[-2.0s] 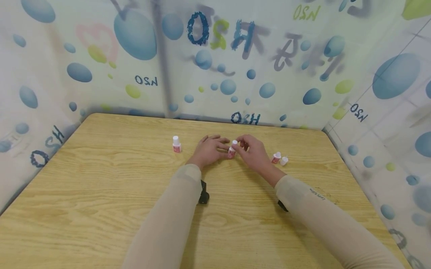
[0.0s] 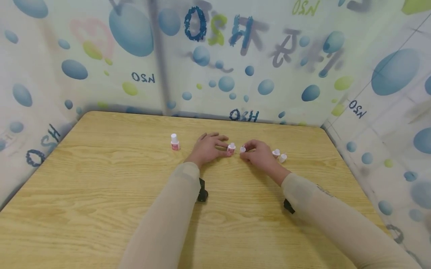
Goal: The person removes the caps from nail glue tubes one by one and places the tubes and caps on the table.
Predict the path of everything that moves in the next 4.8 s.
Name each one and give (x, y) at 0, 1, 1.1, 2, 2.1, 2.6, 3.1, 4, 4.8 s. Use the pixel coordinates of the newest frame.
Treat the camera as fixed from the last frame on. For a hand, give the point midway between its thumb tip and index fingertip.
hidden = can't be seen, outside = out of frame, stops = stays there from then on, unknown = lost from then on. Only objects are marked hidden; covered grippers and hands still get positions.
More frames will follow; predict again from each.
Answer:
left hand: (227, 150) (230, 140) (229, 134) (172, 116) (170, 117) (161, 127) (170, 140) (173, 146) (175, 145)
right hand: (238, 151) (246, 134) (246, 125) (191, 116) (190, 118) (178, 123) (170, 129) (170, 137) (170, 138)

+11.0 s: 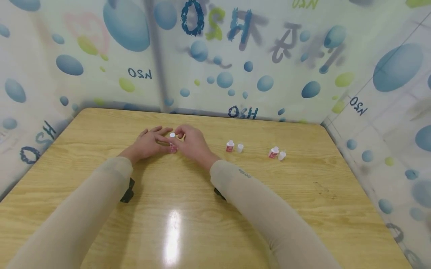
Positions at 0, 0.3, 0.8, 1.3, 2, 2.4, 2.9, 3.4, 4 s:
white brush cap: (172, 136) (173, 136) (174, 134) (176, 131) (180, 127) (182, 122) (185, 127) (185, 135) (184, 145)
right hand: (168, 137) (169, 137) (170, 134) (171, 132) (174, 128) (175, 119) (182, 129) (179, 137) (181, 146)

